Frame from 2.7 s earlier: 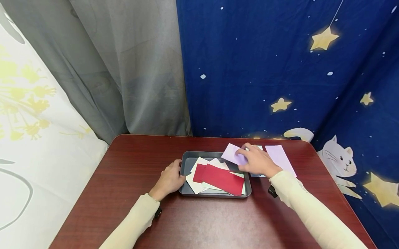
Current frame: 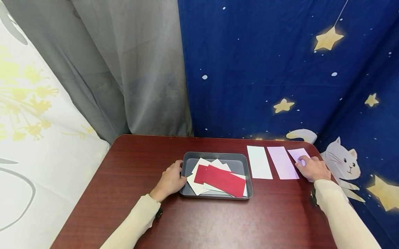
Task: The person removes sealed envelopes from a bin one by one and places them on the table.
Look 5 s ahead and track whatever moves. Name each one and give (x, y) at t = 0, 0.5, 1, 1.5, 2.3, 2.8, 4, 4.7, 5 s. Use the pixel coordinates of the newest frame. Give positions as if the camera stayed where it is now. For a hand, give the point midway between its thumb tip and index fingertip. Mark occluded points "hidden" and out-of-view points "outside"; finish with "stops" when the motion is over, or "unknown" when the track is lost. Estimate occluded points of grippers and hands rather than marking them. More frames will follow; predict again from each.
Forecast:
right hand: (298, 162) (298, 162) (296, 160) (276, 157) (236, 159) (223, 162) (212, 184) stops

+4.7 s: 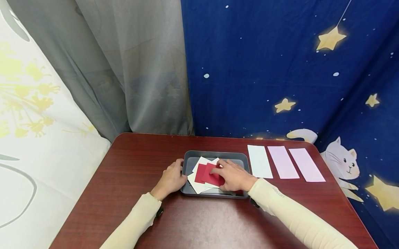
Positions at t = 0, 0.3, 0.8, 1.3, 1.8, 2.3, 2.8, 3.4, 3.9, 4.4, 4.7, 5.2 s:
red envelope: (221, 178) (221, 177) (225, 172) (237, 173) (251, 179) (267, 190) (271, 203) (267, 207) (267, 207) (268, 211) stops
right hand: (212, 181) (212, 180) (215, 175) (227, 173) (241, 177) (256, 183) (260, 194) (255, 198) (255, 199) (255, 197) (256, 190) (246, 179)

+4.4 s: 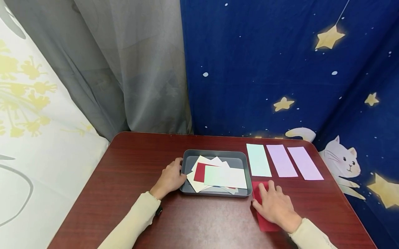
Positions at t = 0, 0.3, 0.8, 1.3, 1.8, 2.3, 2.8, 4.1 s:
pale green envelope: (225, 177) (225, 177) (225, 177) (225, 177) (222, 177) (222, 177) (222, 177) (233, 170)
right hand: (254, 195) (255, 189) (246, 178) (226, 177) (216, 180) (216, 181) (215, 180) (227, 175)

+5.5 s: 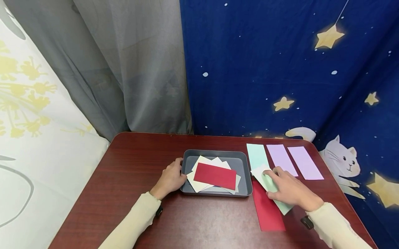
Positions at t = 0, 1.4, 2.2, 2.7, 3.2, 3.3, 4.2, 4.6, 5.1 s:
pale green envelope: (273, 189) (295, 203) (292, 201) stops
right hand: (262, 185) (282, 196) (282, 197) (273, 185) (255, 174) (252, 172) (220, 167) (211, 172) (207, 178)

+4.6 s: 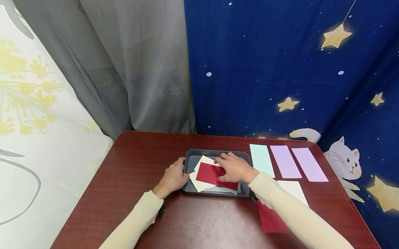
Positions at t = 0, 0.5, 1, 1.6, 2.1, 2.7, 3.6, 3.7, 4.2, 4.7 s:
red envelope: (217, 176) (216, 176) (216, 176) (217, 175) (223, 172) (234, 170) (253, 173) (255, 174) (269, 179) (285, 185)
right hand: (214, 172) (209, 178) (209, 179) (210, 179) (217, 176) (228, 174) (247, 177) (249, 178) (262, 182) (277, 186)

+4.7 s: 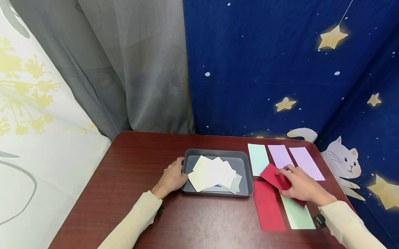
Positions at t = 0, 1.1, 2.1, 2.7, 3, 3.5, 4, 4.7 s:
red envelope: (284, 184) (316, 203) (327, 208) (326, 207) (326, 210) stops
right hand: (275, 186) (305, 200) (317, 204) (317, 203) (317, 201) (291, 185) (256, 174) (244, 170)

